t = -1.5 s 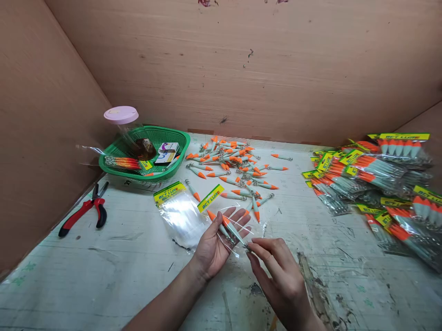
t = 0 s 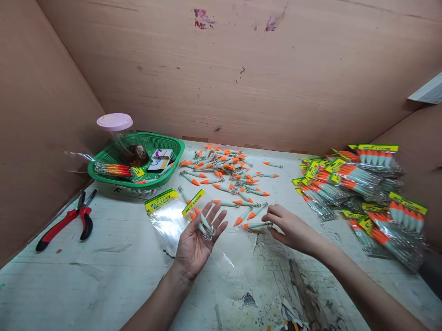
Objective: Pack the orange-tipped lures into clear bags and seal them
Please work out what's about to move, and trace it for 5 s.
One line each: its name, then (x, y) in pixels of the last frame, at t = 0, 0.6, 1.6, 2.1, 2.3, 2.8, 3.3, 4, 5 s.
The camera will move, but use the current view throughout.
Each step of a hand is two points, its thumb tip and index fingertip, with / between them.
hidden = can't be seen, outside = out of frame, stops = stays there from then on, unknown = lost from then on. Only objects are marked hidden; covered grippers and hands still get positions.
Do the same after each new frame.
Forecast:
clear bag with yellow header: (206, 223) (209, 226) (218, 228) (210, 229) (208, 228) (207, 227) (207, 225) (214, 230) (221, 234)
orange-tipped lure: (200, 225) (202, 225) (212, 233) (205, 229) (203, 227) (203, 227) (203, 227) (208, 232) (215, 236)
orange-tipped lure: (204, 220) (206, 222) (217, 229) (209, 225) (207, 223) (207, 222) (207, 222) (212, 227) (221, 234)
orange-tipped lure: (257, 225) (252, 242) (224, 225) (214, 220) (211, 218) (211, 218) (210, 218) (217, 222) (226, 230)
orange-tipped lure: (257, 211) (257, 211) (257, 211) (258, 212) (257, 212) (254, 232) (265, 240) (244, 240) (230, 225)
left hand: (202, 215)/(208, 203) (205, 216)/(211, 206) (218, 222)/(223, 213) (212, 218)/(217, 212) (208, 216)/(214, 209) (208, 216)/(213, 208) (208, 216)/(212, 209) (215, 219)/(220, 213) (222, 224)/(229, 219)
right hand: (268, 219)/(260, 221) (271, 265)/(259, 262) (244, 249)/(234, 244) (260, 217)/(256, 216) (270, 211)/(260, 207) (271, 249)/(260, 245) (287, 255)/(276, 246) (263, 264)/(249, 257) (257, 229)/(258, 225)

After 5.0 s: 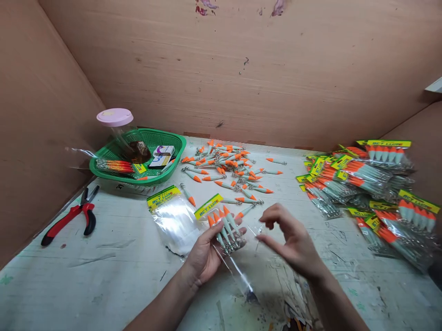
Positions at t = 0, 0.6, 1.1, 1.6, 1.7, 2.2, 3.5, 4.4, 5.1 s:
clear bag with yellow header: (222, 230) (213, 226) (217, 227) (221, 227) (221, 228) (224, 229) (241, 253) stops
orange-tipped lure: (217, 233) (208, 230) (211, 229) (213, 230) (214, 231) (215, 233) (224, 252) stops
orange-tipped lure: (222, 230) (213, 226) (216, 226) (219, 226) (219, 227) (221, 229) (230, 251) stops
orange-tipped lure: (227, 226) (218, 223) (221, 223) (223, 223) (224, 224) (226, 226) (235, 250) stops
orange-tipped lure: (232, 222) (222, 220) (225, 218) (227, 220) (228, 221) (231, 223) (242, 250) stops
orange-tipped lure: (246, 211) (244, 218) (280, 240) (242, 231) (242, 232) (241, 230) (245, 248) stops
orange-tipped lure: (249, 200) (251, 206) (245, 216) stops
left hand: (223, 221)/(231, 216) (221, 219)/(223, 213) (221, 220)/(223, 213) (223, 221)/(227, 213) (224, 222)/(228, 213) (228, 224)/(236, 221) (229, 287)/(204, 239) (223, 289)/(203, 248) (225, 299)/(237, 302)
right hand: (259, 225)/(261, 222) (263, 222)/(255, 218) (315, 270)/(298, 255) (258, 263)/(250, 255) (261, 262)/(251, 255) (261, 261)/(253, 260) (255, 284)/(252, 294) (247, 309)/(249, 322) (268, 309)/(247, 299)

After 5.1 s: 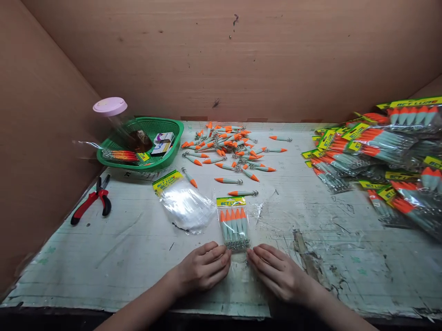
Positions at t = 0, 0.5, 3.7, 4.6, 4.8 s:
clear bag with yellow header: (234, 223) (237, 232) (381, 170) stops
clear bag with yellow header: hidden hidden (185, 204) (143, 197) (170, 193)
orange-tipped lure: (234, 225) (237, 235) hidden hidden hidden
orange-tipped lure: (240, 224) (242, 235) hidden hidden hidden
orange-tipped lure: (244, 223) (247, 235) hidden hidden hidden
orange-tipped lure: (242, 193) (242, 193) (239, 195) (253, 207) (252, 211)
left hand: (225, 263)/(236, 266) (220, 257)/(224, 264) (177, 242)/(171, 237) (153, 209)/(147, 206) (180, 198)/(173, 193)
right hand: (264, 271)/(244, 263) (258, 257)/(254, 263) (256, 200)/(250, 201) (275, 219)/(256, 220) (279, 224)/(254, 217)

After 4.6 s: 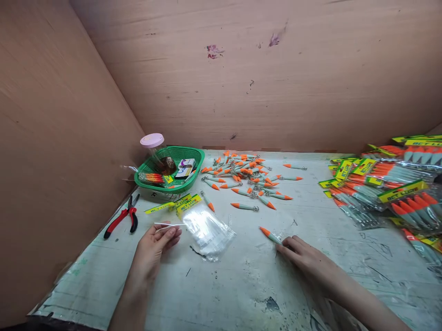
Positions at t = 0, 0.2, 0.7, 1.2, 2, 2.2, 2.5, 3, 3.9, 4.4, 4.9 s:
clear bag with yellow header: (169, 217) (193, 216) (223, 223) (223, 223) (230, 219) (232, 220) (231, 219) (213, 218) (227, 221) (226, 223) (217, 222)
orange-tipped lure: (271, 236) (271, 241) (281, 236) (264, 254) (233, 222) (229, 223) (225, 222) (210, 215) (220, 224) (224, 225) (212, 224)
orange-tipped lure: (244, 206) (244, 206) (244, 206) (244, 206) (244, 206) (244, 206) (244, 206) (241, 206) (229, 221) (228, 220) (215, 218)
left hand: (175, 229)/(171, 227) (201, 221)/(195, 216) (228, 221)/(225, 213) (229, 220)/(226, 216) (231, 221)/(240, 214) (225, 217)/(235, 208) (230, 222)/(239, 215) (212, 213)/(215, 203) (223, 216)/(233, 212) (226, 220)/(230, 209) (210, 212)/(216, 202)
right hand: (297, 254)/(276, 252) (301, 260)/(273, 248) (296, 260)/(281, 253) (287, 286)/(278, 276) (255, 251)/(241, 240) (255, 251)/(241, 238) (253, 254)/(238, 243) (258, 211)/(250, 214) (245, 249)/(234, 243) (253, 245)/(242, 240) (269, 204)/(266, 204)

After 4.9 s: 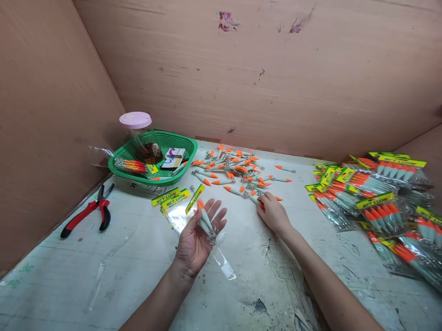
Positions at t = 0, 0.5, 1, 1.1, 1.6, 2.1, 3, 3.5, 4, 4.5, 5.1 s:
clear bag with yellow header: (209, 223) (207, 224) (210, 226) (209, 226) (209, 226) (211, 227) (212, 226) (219, 230) (223, 234) (219, 230) (218, 230)
orange-tipped lure: (204, 225) (203, 224) (205, 225) (205, 227) (205, 227) (206, 226) (209, 226) (216, 233) (218, 237) (213, 231) (212, 232)
orange-tipped lure: (207, 218) (206, 218) (209, 220) (208, 221) (208, 220) (210, 221) (211, 221) (220, 227) (222, 232) (217, 228) (216, 226)
orange-tipped lure: hidden (276, 249) (272, 224) (275, 224) (267, 246) (252, 245) (278, 251) (230, 233) (227, 227) (221, 222) (221, 223)
orange-tipped lure: (253, 198) (266, 217) (262, 216) (262, 219) (238, 199) stops
orange-tipped lure: hidden hidden hidden hidden hidden hidden hidden (260, 194) (260, 194) (261, 194) (275, 208)
left hand: (202, 212)/(209, 201) (204, 213)/(206, 201) (207, 215)/(208, 203) (207, 215)/(209, 203) (207, 215)/(210, 203) (208, 215)/(212, 206) (211, 214)/(214, 208) (220, 220)/(223, 211) (224, 224)/(227, 216) (217, 219)/(221, 211) (218, 219)/(219, 211)
right hand: (261, 205)/(257, 205) (283, 228)/(274, 228) (277, 228)/(278, 232) (277, 229)/(276, 231) (273, 263)/(271, 257) (265, 266)/(254, 253) (299, 294)/(287, 277) (252, 255)/(239, 246) (253, 252)/(245, 245) (275, 202)/(268, 203) (275, 219)/(274, 215)

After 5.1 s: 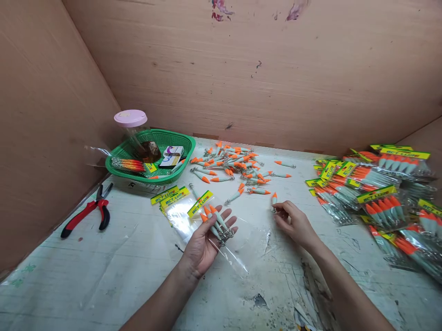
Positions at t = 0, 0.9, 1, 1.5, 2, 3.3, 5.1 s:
clear bag with yellow header: (217, 226) (222, 228) (221, 228) (226, 228) (220, 228) (222, 226) (244, 247)
orange-tipped lure: (211, 228) (217, 232) (216, 232) (222, 236) (214, 232) (215, 234) (235, 257)
orange-tipped lure: (215, 222) (221, 226) (221, 226) (226, 228) (218, 227) (220, 229) (241, 255)
orange-tipped lure: (220, 219) (225, 221) (225, 222) (231, 224) (221, 224) (224, 225) (247, 254)
orange-tipped lure: (274, 203) (239, 232) (239, 231) (236, 223) (225, 219) (226, 219) (254, 251)
orange-tipped lure: (259, 191) (259, 191) (259, 191) (259, 191) (255, 191) (242, 229) (258, 252)
left hand: (217, 215)/(218, 207) (223, 219)/(226, 211) (222, 218)/(225, 210) (230, 225)/(234, 214) (215, 214)/(220, 207) (223, 220)/(223, 207) (253, 248)/(249, 240)
right hand: (274, 214)/(273, 210) (258, 254)/(247, 245) (258, 252)/(247, 246) (255, 244)/(256, 255) (250, 191)/(253, 191) (266, 255)/(252, 251) (269, 286)/(270, 284)

